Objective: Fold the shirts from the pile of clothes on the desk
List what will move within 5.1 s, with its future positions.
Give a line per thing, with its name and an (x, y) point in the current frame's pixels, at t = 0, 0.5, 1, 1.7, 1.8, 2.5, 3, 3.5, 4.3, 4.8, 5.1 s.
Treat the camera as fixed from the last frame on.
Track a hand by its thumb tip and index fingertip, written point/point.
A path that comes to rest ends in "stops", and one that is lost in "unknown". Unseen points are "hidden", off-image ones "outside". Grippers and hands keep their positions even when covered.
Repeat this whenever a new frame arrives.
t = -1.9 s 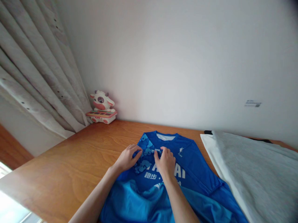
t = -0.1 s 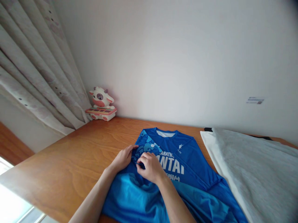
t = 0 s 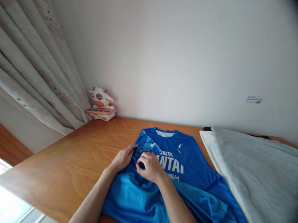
left hand: (133, 150)/(138, 147) (141, 164)/(142, 149) (147, 143)/(148, 139) (149, 143)/(151, 139) (150, 146)/(152, 141) (152, 149)/(151, 140) (152, 148)/(155, 146) (152, 149)/(155, 145) (152, 148)/(155, 145) (153, 149)/(156, 145) (152, 149)/(153, 140)
right hand: (137, 164)/(137, 165) (150, 153)/(154, 145) (150, 153)/(156, 146) (147, 155)/(157, 145) stops

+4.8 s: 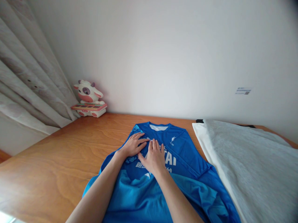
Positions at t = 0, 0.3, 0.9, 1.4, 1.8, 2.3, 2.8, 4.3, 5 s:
blue printed T-shirt: (158, 173) (158, 173) (158, 173) (157, 172) (156, 171) (156, 172) (156, 171) (158, 163) (160, 160)
left hand: (146, 144)/(149, 140) (145, 144)/(146, 135) (142, 140)/(140, 132) (143, 142)/(146, 136) (143, 144)/(145, 136) (146, 143)/(144, 134) (146, 143)/(144, 134) (148, 139)/(146, 131) (148, 133)/(148, 127)
right hand: (140, 152)/(151, 141) (140, 152)/(152, 141) (140, 152)/(151, 140) (139, 151)/(151, 140) (145, 149)/(152, 138) (175, 142)/(182, 137) (172, 143)/(180, 136) (175, 141)/(182, 134) unknown

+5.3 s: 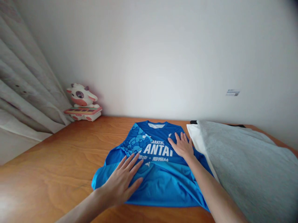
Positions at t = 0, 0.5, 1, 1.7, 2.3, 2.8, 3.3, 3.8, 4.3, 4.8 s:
blue printed T-shirt: (155, 163) (153, 165) (155, 163) (155, 165) (156, 167) (155, 167) (156, 177) (155, 178) (156, 170) (155, 169)
left hand: (140, 178)/(146, 160) (139, 186)/(144, 165) (138, 185)/(141, 165) (108, 180)/(107, 172) (121, 197)/(112, 203) (112, 186)/(113, 190) (109, 222)/(104, 216) (89, 213)/(104, 188) (102, 171)/(105, 162) (99, 167)/(100, 158)
right hand: (170, 138)/(177, 133) (166, 159)/(166, 155) (190, 205)/(185, 181) (204, 196)/(202, 182) (192, 195)/(190, 177) (202, 193)/(206, 196) outside/(204, 219) outside (224, 187)/(221, 172) (210, 186)/(206, 185)

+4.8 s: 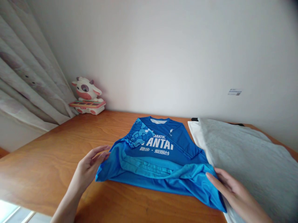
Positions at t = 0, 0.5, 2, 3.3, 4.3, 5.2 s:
blue printed T-shirt: (158, 158) (158, 159) (157, 182) stops
left hand: (107, 154)/(107, 147) (120, 174)/(116, 163) (101, 161)/(97, 166) (110, 165)/(114, 153) (100, 151)/(100, 150) (107, 150)/(106, 147)
right hand: (208, 173)/(204, 174) (201, 202)/(198, 178) unknown

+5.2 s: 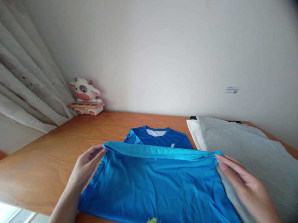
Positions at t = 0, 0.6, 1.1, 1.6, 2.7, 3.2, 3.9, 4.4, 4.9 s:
blue printed T-shirt: (156, 177) (159, 173) (160, 165) (161, 169) (161, 169) (156, 172) (155, 173) (155, 175) (154, 175)
left hand: (107, 150)/(106, 147) (120, 126)/(117, 128) (126, 123)/(124, 124) (138, 142)/(140, 138) (121, 190)/(127, 183) (154, 143)/(154, 137) (126, 135)/(126, 132) (129, 136)/(127, 134) (133, 138)/(128, 132)
right hand: (221, 166)/(216, 158) (201, 144)/(199, 139) (194, 135)/(192, 131) (192, 150)/(188, 143) (201, 208)/(195, 199) (156, 147)/(155, 139) (183, 141)/(187, 135) (184, 141)/(188, 138) (180, 143)/(188, 137)

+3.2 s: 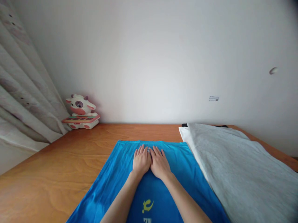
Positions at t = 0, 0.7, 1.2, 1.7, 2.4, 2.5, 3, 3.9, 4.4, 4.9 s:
blue printed T-shirt: (151, 183) (151, 183) (150, 185) (150, 186) (150, 184) (149, 183) (150, 180) (153, 175) (163, 175) (258, 155)
left hand: (148, 153)/(148, 147) (121, 146)/(121, 144) (124, 147)/(122, 146) (128, 149)/(123, 144) (141, 154)/(138, 147) (143, 149)/(139, 147) (143, 147)/(139, 141) (128, 150)/(123, 147) (131, 147)/(131, 145) (187, 97)/(188, 94)
right hand: (151, 157)/(150, 149) (177, 149)/(180, 142) (177, 148)/(181, 145) (173, 151)/(181, 144) (161, 158)/(164, 147) (160, 158)/(164, 146) (163, 151)/(168, 142) (174, 154)/(178, 150) (187, 160)/(185, 159) (280, 152)/(276, 155)

